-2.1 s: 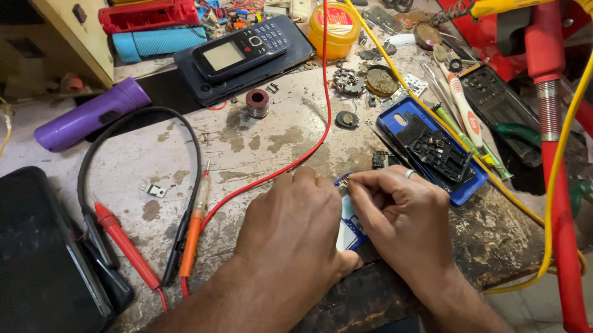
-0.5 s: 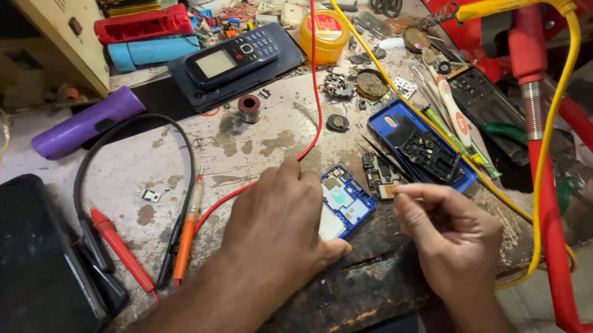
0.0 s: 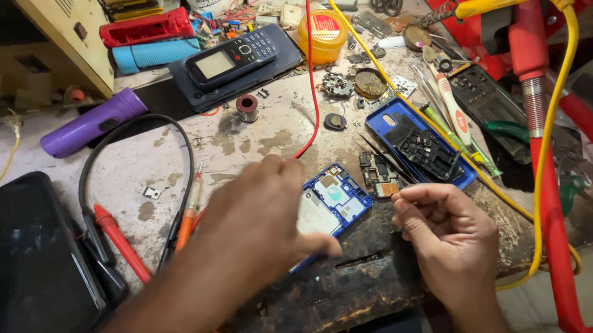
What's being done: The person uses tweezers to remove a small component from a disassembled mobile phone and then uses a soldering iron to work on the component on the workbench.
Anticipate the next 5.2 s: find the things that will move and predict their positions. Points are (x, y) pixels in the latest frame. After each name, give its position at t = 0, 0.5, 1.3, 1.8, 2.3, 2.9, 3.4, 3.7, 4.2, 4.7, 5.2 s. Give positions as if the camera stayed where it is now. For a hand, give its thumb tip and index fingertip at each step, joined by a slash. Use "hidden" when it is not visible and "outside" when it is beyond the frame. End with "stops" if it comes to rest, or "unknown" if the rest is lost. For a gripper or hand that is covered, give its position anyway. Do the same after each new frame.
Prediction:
disassembled blue smartphone chassis: (313, 218) (313, 167) (324, 176) (331, 191) (327, 174) (320, 170) (327, 227) (334, 232) (323, 211) (329, 229) (320, 220)
green precision screwdriver: (444, 128) (444, 128) (444, 128) (444, 128) (444, 128) (444, 128) (444, 128) (444, 128) (444, 128) (440, 112) (412, 137)
left hand: (341, 248)/(293, 176) (340, 181)/(306, 167) (328, 154)/(319, 137) (334, 169)/(323, 145) (335, 153)/(323, 127) (315, 155)/(317, 140) (332, 202)/(307, 139) (340, 278)/(347, 210) (347, 259)/(348, 176) (341, 273)/(348, 202) (336, 272)/(337, 197)
right hand: (402, 207)/(404, 197) (374, 219)/(371, 204) (371, 203)/(371, 186) (355, 193)/(359, 190) (369, 155)/(365, 161) (345, 238)/(374, 202) (358, 287)/(377, 238) (374, 262)/(387, 213) (474, 138)/(470, 124) (452, 119)/(444, 99) (414, 153)/(466, 93)

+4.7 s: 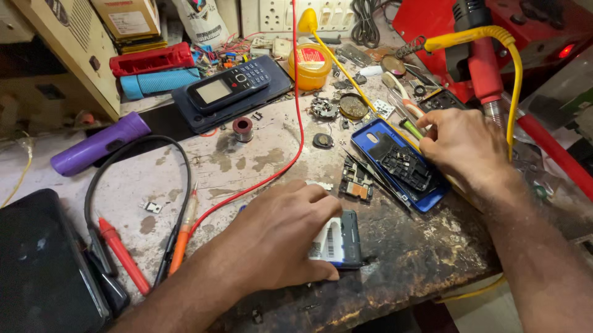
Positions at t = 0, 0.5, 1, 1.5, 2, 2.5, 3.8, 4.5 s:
disassembled blue smartphone chassis: (320, 240) (312, 232) (310, 231) (313, 230) (283, 233) (284, 233) (303, 237) (290, 235)
green precision screwdriver: (418, 135) (388, 156) (370, 167) (362, 173) (364, 174) (374, 171) (373, 176) (371, 179)
left hand: (331, 281)/(336, 215) (327, 280)/(326, 210) (322, 278)/(329, 207) (337, 274)/(329, 207) (341, 211)/(337, 203) (343, 210)/(341, 202) (328, 240)/(315, 207) (333, 275)/(330, 215)
right hand: (428, 141)/(421, 123) (392, 170)/(431, 119) (367, 179)/(397, 137) (355, 196)/(382, 147) (358, 191)/(386, 147) (356, 194)/(393, 143) (361, 196)/(399, 145) (352, 206)/(393, 155)

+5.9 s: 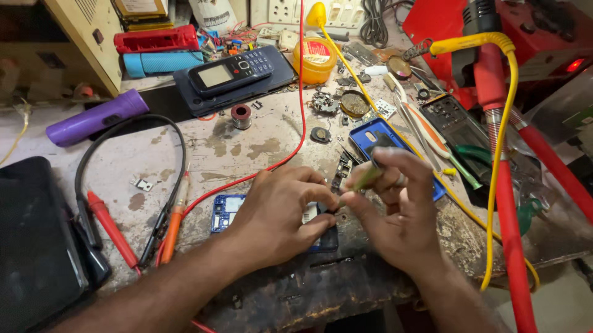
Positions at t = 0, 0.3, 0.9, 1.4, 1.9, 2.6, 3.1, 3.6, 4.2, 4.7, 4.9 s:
disassembled blue smartphone chassis: (276, 224) (276, 223) (257, 222) (277, 230) (275, 224) (272, 224) (272, 222) (267, 222) (251, 221) (275, 231) (275, 231)
green precision screwdriver: (364, 178) (364, 176) (397, 159) (373, 168) (362, 181) (361, 190) (367, 188) (366, 185) (394, 159) (377, 158) (373, 123)
left hand: (330, 223)/(330, 211) (334, 221)/(334, 212) (325, 210)/(328, 199) (316, 175)/(326, 175) (316, 269)/(315, 214) (326, 240)/(321, 214) (323, 228)/(332, 216) (328, 227)/(335, 217) (323, 214)/(327, 205) (346, 183)/(355, 163) outside/(432, 295)
right hand: (347, 201)/(383, 151) (349, 200)/(381, 147) (378, 169)/(442, 128) (352, 193)/(395, 138) (344, 209)/(381, 153) (346, 212)/(382, 167) (355, 206)/(387, 161) (353, 206)/(388, 156) (382, 170)/(437, 115) (365, 175)/(407, 120) (359, 128)/(374, 101)

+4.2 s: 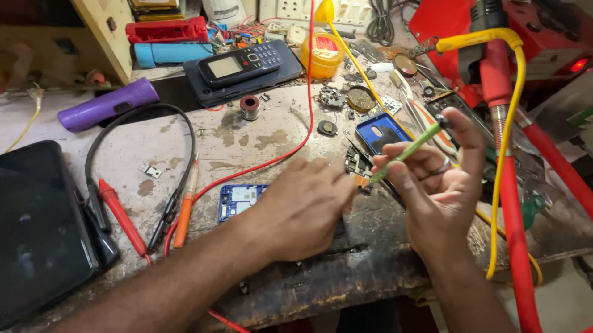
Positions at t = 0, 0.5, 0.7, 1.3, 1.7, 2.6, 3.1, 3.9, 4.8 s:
disassembled blue smartphone chassis: (264, 211) (288, 221) (288, 221) (288, 221) (288, 221) (288, 221) (282, 209) (281, 207) (278, 205)
green precision screwdriver: (406, 154) (388, 153) (384, 119) (362, 100) (325, 188) (395, 127) (380, 180) (378, 186) (376, 193)
left hand: (333, 206)/(337, 198) (358, 175)/(367, 156) (444, 325)/(442, 285) (493, 332)/(519, 312) outside (333, 181)/(344, 173) (325, 255)/(326, 205) (327, 248)/(325, 201) (330, 244)/(336, 214)
right hand: (393, 163)/(449, 111) (376, 169)/(418, 116) (371, 124)/(386, 98) (356, 109)/(354, 92) (319, 227)/(316, 214) (390, 139)/(382, 107) (359, 202)/(398, 151) (355, 211)/(396, 161) (352, 219)/(401, 171)

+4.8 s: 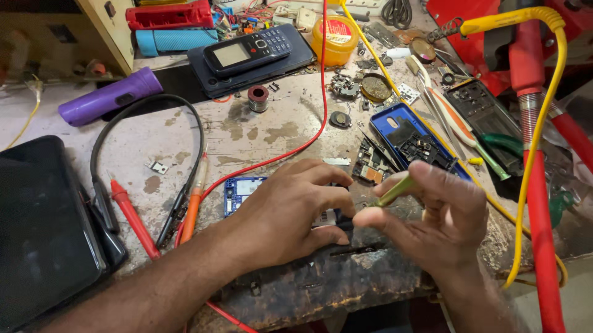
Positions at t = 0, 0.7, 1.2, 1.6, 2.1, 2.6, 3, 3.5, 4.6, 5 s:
disassembled blue smartphone chassis: (287, 203) (282, 205) (279, 208) (280, 208) (278, 207) (292, 211) (297, 212) (288, 210) stops
green precision screwdriver: (394, 191) (387, 194) (388, 195) (391, 202) (431, 171) (409, 166) (370, 157) (376, 185) (371, 196) (371, 202)
left hand: (343, 245)/(350, 214) (343, 242)/(348, 220) (347, 228)/(353, 218) (348, 231)/(351, 222) (347, 232)/(351, 214) (333, 160)/(333, 160) (328, 194)/(325, 184) (323, 250)/(338, 216) (328, 248)/(340, 224) (335, 240)/(341, 223)
right hand: (367, 218)/(424, 168) (378, 212)/(414, 165) (377, 219)/(418, 171) (373, 221)/(424, 176) (392, 191)/(476, 144) (384, 188)/(451, 133) (350, 182)/(393, 119) (355, 217)/(401, 157) (357, 219)/(396, 168) (364, 225)/(400, 179)

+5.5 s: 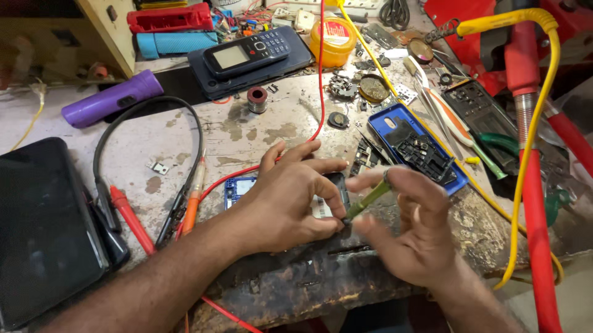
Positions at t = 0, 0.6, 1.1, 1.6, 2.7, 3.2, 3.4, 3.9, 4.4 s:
disassembled blue smartphone chassis: (287, 203) (286, 204) (282, 201) (277, 201) (293, 204) (292, 205) (292, 207) (300, 204) (301, 200)
green precision screwdriver: (369, 198) (375, 204) (422, 163) (410, 168) (370, 148) (358, 161) (352, 171) (376, 171) (387, 166)
left hand: (333, 234)/(342, 220) (333, 233)/(338, 224) (335, 220)/(336, 207) (342, 213)/(336, 198) (322, 192)/(321, 171) (319, 181)/(322, 171) (324, 173)/(328, 171) (336, 178)/(343, 176) (336, 199)/(342, 192)
right hand: (360, 222)/(392, 174) (355, 226)/(402, 180) (388, 187)/(463, 135) (381, 189)/(446, 136) (351, 173)/(392, 116) (336, 190)/(375, 129) (346, 192)/(371, 151) (357, 189)/(396, 143) (361, 190)/(408, 138)

